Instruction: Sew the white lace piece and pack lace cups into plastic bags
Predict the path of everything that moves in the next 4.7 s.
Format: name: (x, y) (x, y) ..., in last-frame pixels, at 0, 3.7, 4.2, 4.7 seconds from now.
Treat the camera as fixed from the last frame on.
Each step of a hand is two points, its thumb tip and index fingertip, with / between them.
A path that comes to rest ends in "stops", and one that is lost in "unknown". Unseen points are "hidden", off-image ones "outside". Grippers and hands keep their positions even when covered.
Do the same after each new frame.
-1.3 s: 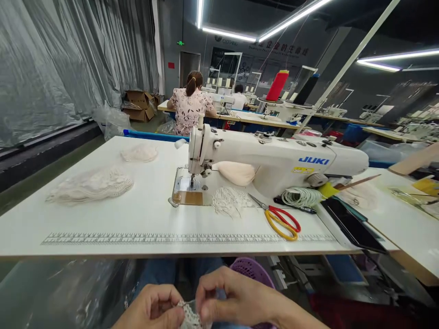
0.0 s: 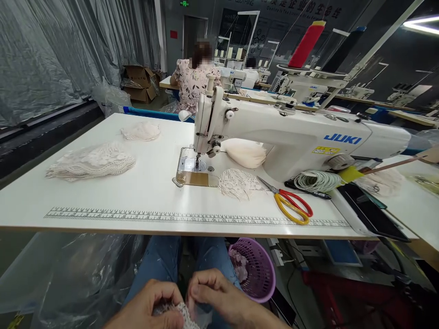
white lace cup with mesh lining: (239, 183) (181, 295) (180, 304) (176, 305)
right hand: (190, 287)/(194, 313) (191, 291)/(193, 288) outside/(179, 287) (186, 328)/(186, 305)

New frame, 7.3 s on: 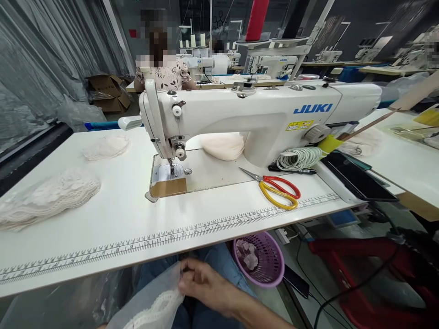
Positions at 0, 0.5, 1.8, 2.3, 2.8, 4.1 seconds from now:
white lace cup with mesh lining: (152, 307) outside outside outside outside outside
right hand: (179, 289)/(177, 280) outside/(164, 303) outside outside outside outside

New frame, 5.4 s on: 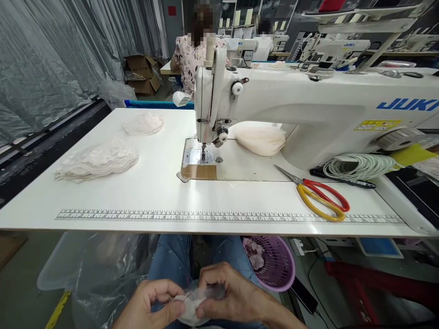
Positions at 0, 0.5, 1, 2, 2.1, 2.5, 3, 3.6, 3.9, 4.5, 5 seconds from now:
white lace cup with mesh lining: (193, 306) (196, 315) (195, 316) (191, 309) (191, 309) (190, 310) (189, 309) (185, 310) (186, 311) (189, 316) (185, 314)
right hand: (193, 322)/(201, 308) (191, 297)/(191, 307) (187, 302)/(193, 306) outside/(199, 313) outside/(201, 314) outside/(200, 316) outside/(199, 312) outside/(199, 316) outside/(198, 318) outside/(206, 322) outside/(198, 316)

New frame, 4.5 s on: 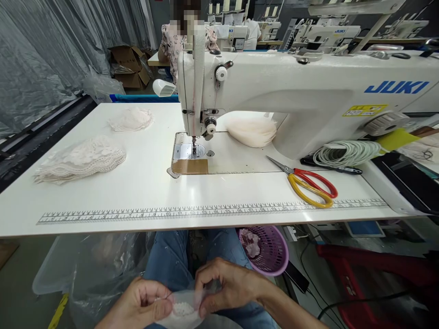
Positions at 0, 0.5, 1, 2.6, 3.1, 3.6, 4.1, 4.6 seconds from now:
white lace cup with mesh lining: hidden hidden hidden (176, 235) (122, 186) stops
white lace cup with mesh lining: (182, 310) (179, 308) (180, 307) (202, 241) (216, 203) (220, 262) (225, 287) (221, 277)
left hand: (174, 303)/(178, 310) (175, 297)/(178, 307) (172, 295)/(179, 304) (184, 199)/(161, 231) (145, 155)/(139, 156) (229, 272)/(218, 279) (229, 277)/(219, 287) (224, 268)/(215, 279)
right hand: outside/(200, 313) outside/(192, 308) (196, 328)/(195, 304) (201, 228)/(204, 235) (240, 199)/(233, 201) (246, 276)/(247, 255) (241, 274)/(239, 281) (277, 253)/(267, 255)

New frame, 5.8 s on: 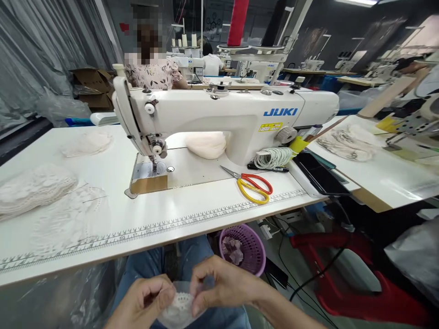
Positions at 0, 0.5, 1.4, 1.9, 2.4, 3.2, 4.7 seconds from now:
white lace cup with mesh lining: (178, 305) (169, 313) (176, 309) (173, 308) (175, 292) (122, 199) (145, 169)
left hand: (179, 286)/(166, 315) (178, 301)/(173, 321) (171, 300)/(167, 322) (179, 297)/(170, 314) (182, 294)/(164, 307) (140, 176)/(133, 183) unknown
right hand: outside/(186, 303) outside/(187, 310) (183, 318)/(187, 313) (181, 311)/(187, 308) (182, 289)/(174, 265) (145, 193)/(153, 200) (155, 171)/(156, 171)

